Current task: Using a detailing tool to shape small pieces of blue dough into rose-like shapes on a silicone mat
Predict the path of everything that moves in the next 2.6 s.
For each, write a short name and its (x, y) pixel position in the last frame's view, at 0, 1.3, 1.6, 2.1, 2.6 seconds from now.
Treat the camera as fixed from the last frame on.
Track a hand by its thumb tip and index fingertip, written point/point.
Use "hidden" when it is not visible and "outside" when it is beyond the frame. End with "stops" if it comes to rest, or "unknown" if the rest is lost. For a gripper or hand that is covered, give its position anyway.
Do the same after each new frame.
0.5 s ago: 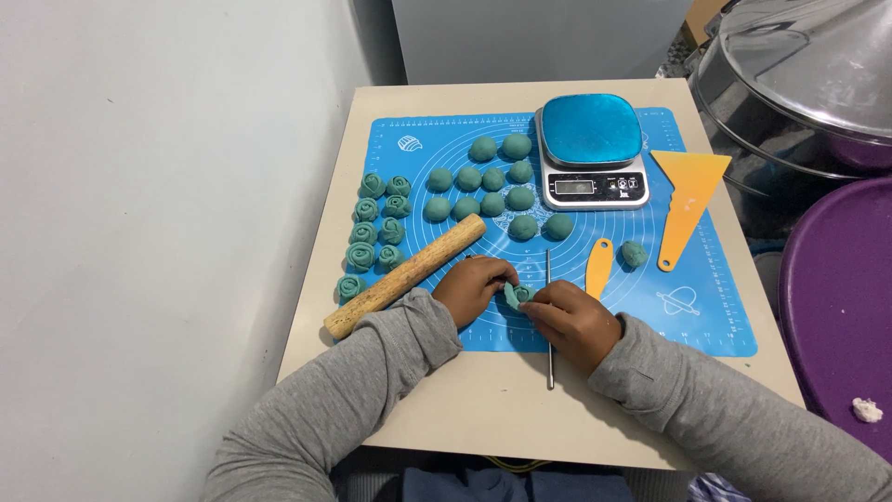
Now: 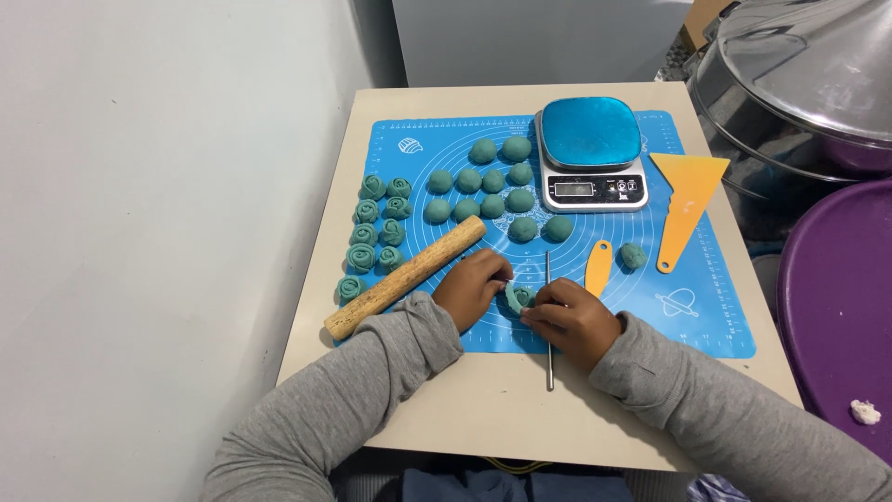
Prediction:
left hand: (503, 281)/(512, 278) (506, 288)/(519, 272) (505, 288)/(521, 265) (523, 312)/(522, 268) (512, 298)/(521, 272)
right hand: (531, 313)/(529, 315) (537, 307)/(530, 282) stops

